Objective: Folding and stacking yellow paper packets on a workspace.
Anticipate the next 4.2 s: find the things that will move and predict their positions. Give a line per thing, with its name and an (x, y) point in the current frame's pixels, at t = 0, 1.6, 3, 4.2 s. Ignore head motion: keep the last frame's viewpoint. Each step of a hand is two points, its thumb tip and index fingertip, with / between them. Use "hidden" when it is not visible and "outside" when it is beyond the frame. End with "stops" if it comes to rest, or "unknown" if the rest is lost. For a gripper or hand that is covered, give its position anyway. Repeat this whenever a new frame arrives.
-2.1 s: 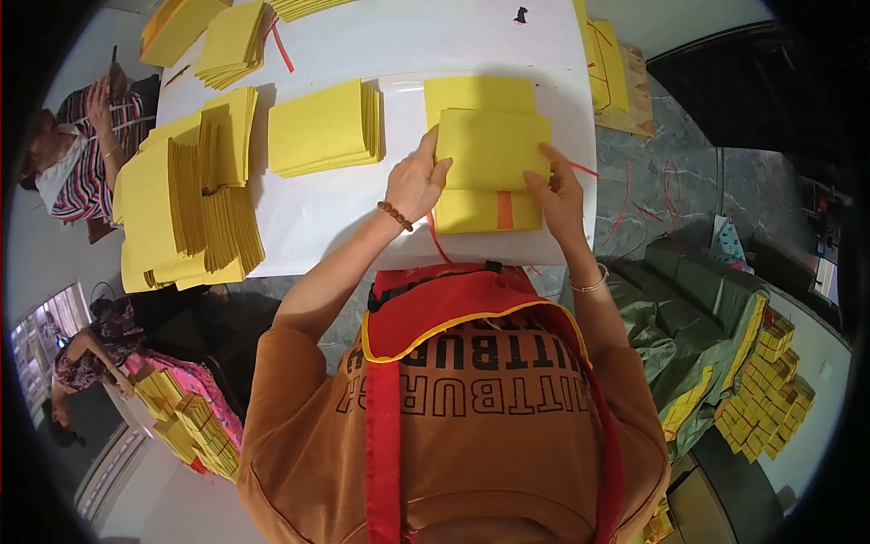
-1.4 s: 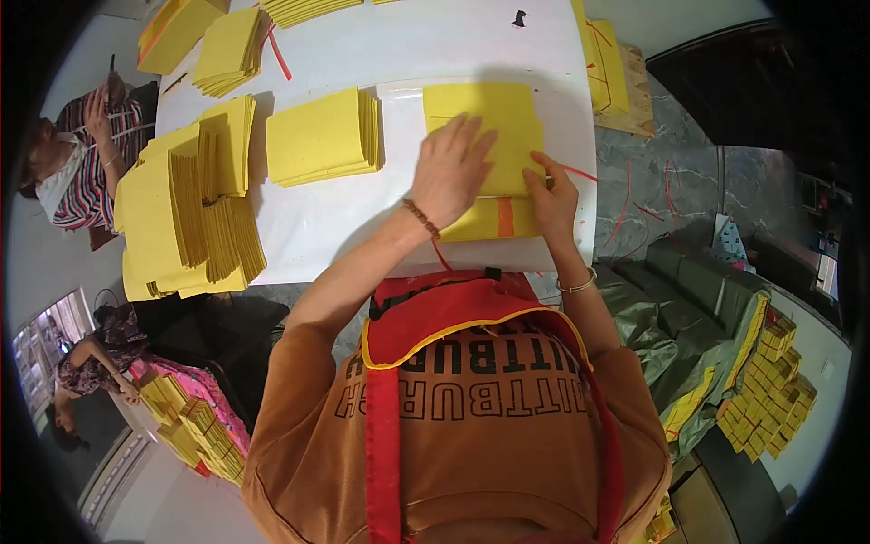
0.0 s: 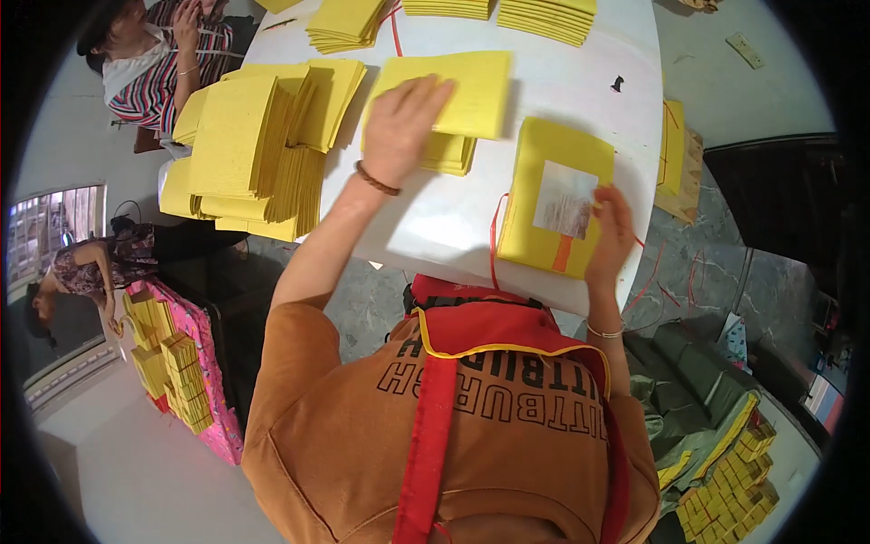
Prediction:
yellow paper packet: (446, 95) (417, 120) stops
left hand: (433, 121)/(458, 88) (521, 248)/(538, 212) (535, 233)/(534, 231) (534, 217)/(532, 218)
right hand: (607, 205)/(606, 186) (589, 220)/(587, 208) (605, 211)/(591, 202) (586, 233)/(585, 213)

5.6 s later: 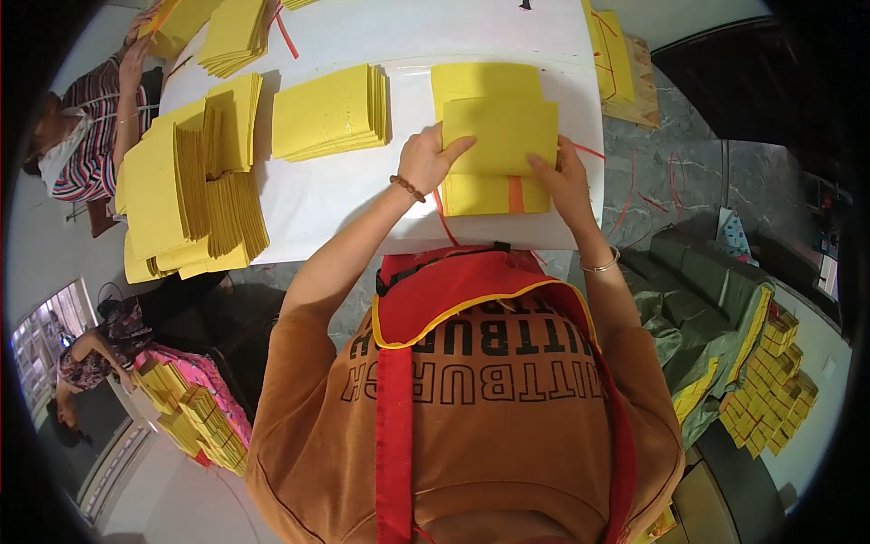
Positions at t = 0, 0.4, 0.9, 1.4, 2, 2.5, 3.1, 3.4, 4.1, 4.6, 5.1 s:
yellow paper packet: (500, 136) (495, 130) (497, 131) (495, 130) (483, 118) (318, 112) stops
left hand: (474, 143)/(462, 138) (462, 136)/(444, 129) (490, 148)/(484, 108) (493, 166)/(497, 125) (466, 132)/(491, 98) (318, 133)/(339, 97) (332, 152)/(343, 100) (399, 172)/(418, 123) (479, 188)/(476, 182) (473, 180)/(472, 180) (456, 187)/(468, 159)
right hand: (532, 155)/(535, 134) (528, 148)/(535, 126) (528, 149)/(535, 128) (488, 181)/(508, 142) (592, 142)/(582, 127) (570, 149)/(563, 139) (556, 150)/(555, 139) (527, 168)/(529, 151) (546, 151)/(530, 152) (548, 150)/(532, 151) (531, 175)/(532, 152)

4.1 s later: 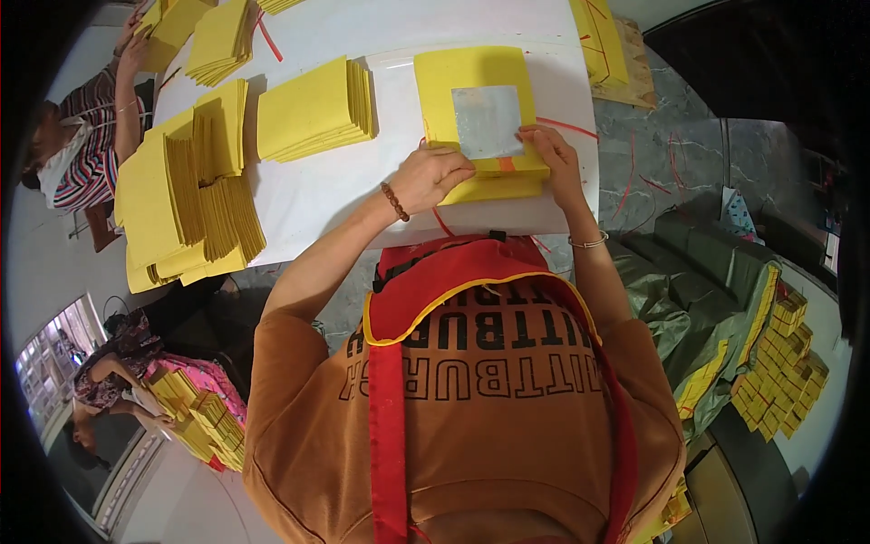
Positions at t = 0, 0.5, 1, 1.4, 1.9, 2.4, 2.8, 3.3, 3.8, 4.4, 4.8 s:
yellow paper packet: (478, 117) (476, 117) (483, 132) (477, 152) (477, 129) (476, 127) (474, 127) (473, 117) (299, 105) stops
left hand: (469, 175)/(467, 169) (463, 168)/(463, 168) (447, 175)/(457, 146) (435, 191)/(454, 179) (439, 139)/(435, 133) (472, 146)/(459, 99) (484, 169)/(485, 125) (478, 142)/(498, 111) (298, 138)/(311, 96) (301, 140)/(321, 105) (312, 151)/(321, 108)
right hand: (537, 134)/(521, 136) (539, 133)/(523, 135) (523, 159)/(523, 136) (525, 188)/(515, 170) (515, 147)/(522, 124) (514, 148)/(525, 120) (492, 161)/(496, 126) (578, 115)/(568, 95) (584, 123)/(587, 108) (528, 116)/(520, 103) (540, 136)/(534, 124)

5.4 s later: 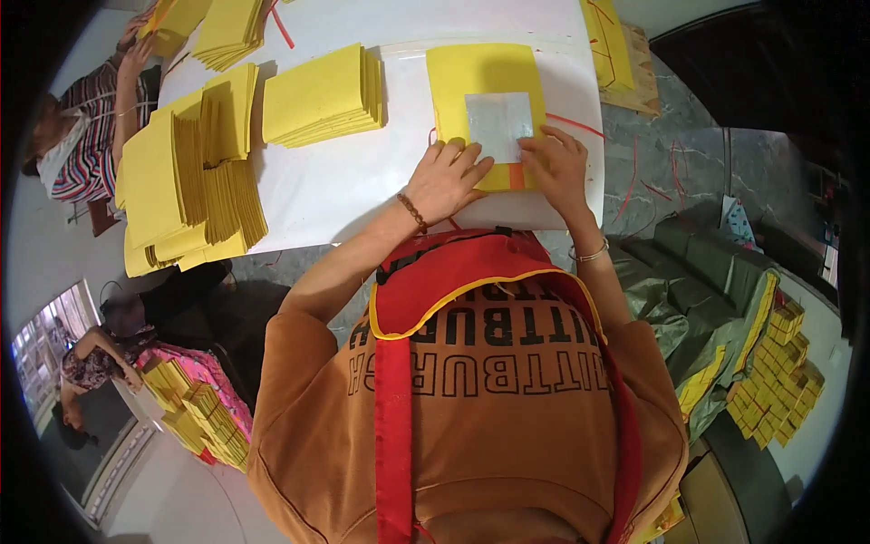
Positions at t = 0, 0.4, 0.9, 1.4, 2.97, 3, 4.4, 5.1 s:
yellow paper packet: (485, 117) (485, 116) (486, 114) (487, 114) (488, 126) (489, 125) (339, 35) (341, 102)
left hand: (477, 191)/(487, 162) (479, 176)/(482, 166) (478, 162)/(475, 160) (473, 161)/(473, 155) (442, 126)/(436, 117) (441, 122)/(432, 109) (305, 86)/(310, 48) (300, 119)/(287, 114)
right hand: (529, 153)/(526, 141) (547, 143)/(530, 143) (564, 140)/(531, 138) (533, 153)/(531, 140) (527, 133)/(534, 117) (527, 133)/(534, 117) (524, 86)/(522, 69) (350, 107)/(367, 70)

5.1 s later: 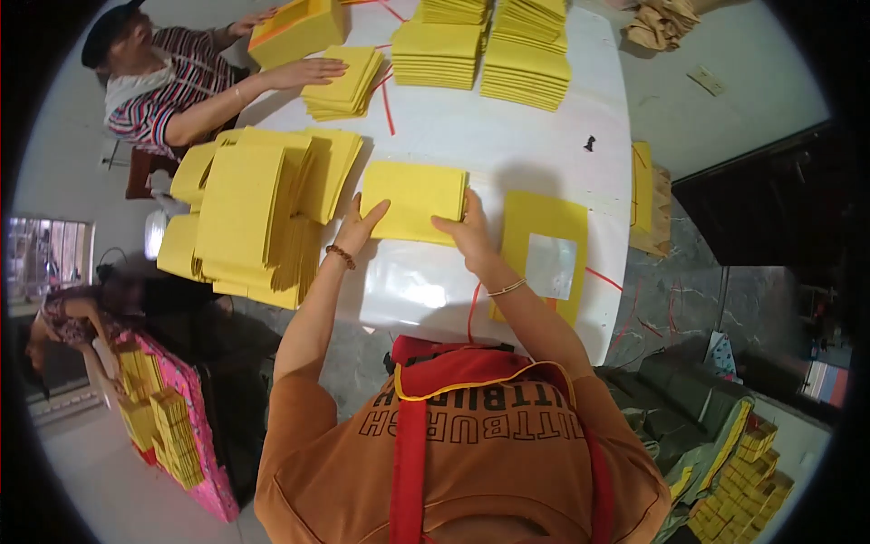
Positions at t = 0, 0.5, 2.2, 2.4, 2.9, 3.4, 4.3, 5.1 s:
stack of folded yellow packets: (413, 204) (420, 210) (508, 208) (499, 211) (488, 207) (478, 212) (469, 216) (482, 165)
left hand: (381, 205)/(365, 191) (395, 207)/(398, 195) (468, 202)/(455, 156) (461, 202)/(450, 161) (449, 193)/(442, 164) (453, 193)/(433, 168) (455, 194)/(419, 171) (468, 201)/(419, 147)
right hand: (433, 217)/(454, 186) (443, 226)/(463, 190) (532, 214)/(497, 199) (531, 218)/(495, 203) (520, 213)/(483, 203) (512, 216)/(478, 207) (503, 221)/(469, 213) (495, 218)/(453, 201)

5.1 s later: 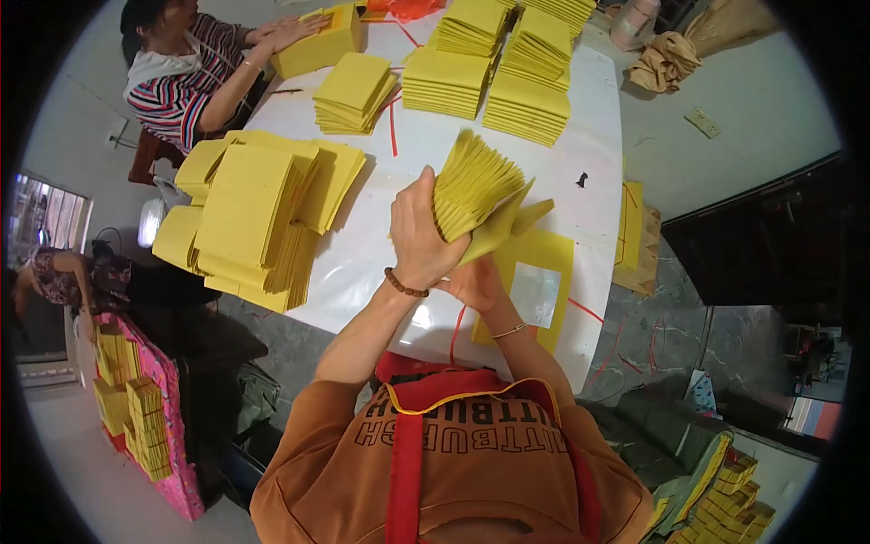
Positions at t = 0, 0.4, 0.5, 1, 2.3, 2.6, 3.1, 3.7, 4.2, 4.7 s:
stack of folded yellow packets: (476, 188) (432, 186) (413, 178) (360, 95) (442, 133) (456, 149) (439, 130) (430, 127) stops
small bunch of folded yellow packets: (508, 222) (469, 212) (459, 208) (426, 228) stops
left hand: (459, 222)/(419, 166) (428, 209)/(382, 148) (409, 200)/(361, 143) (332, 89)/(306, 65) (409, 140)/(389, 129) (425, 181)/(422, 139) (412, 137)/(407, 129) (402, 121)/(381, 128) (388, 125)/(370, 132) (401, 225)/(367, 205)
right hand: (483, 241)/(445, 222) (459, 233)/(452, 221) (458, 233)/(453, 221) (437, 268)/(437, 261) (467, 153)/(475, 135) (470, 178)/(485, 143) (458, 131)/(465, 132) (462, 125)/(455, 135) (473, 150)/(485, 162) (429, 238)/(451, 204)

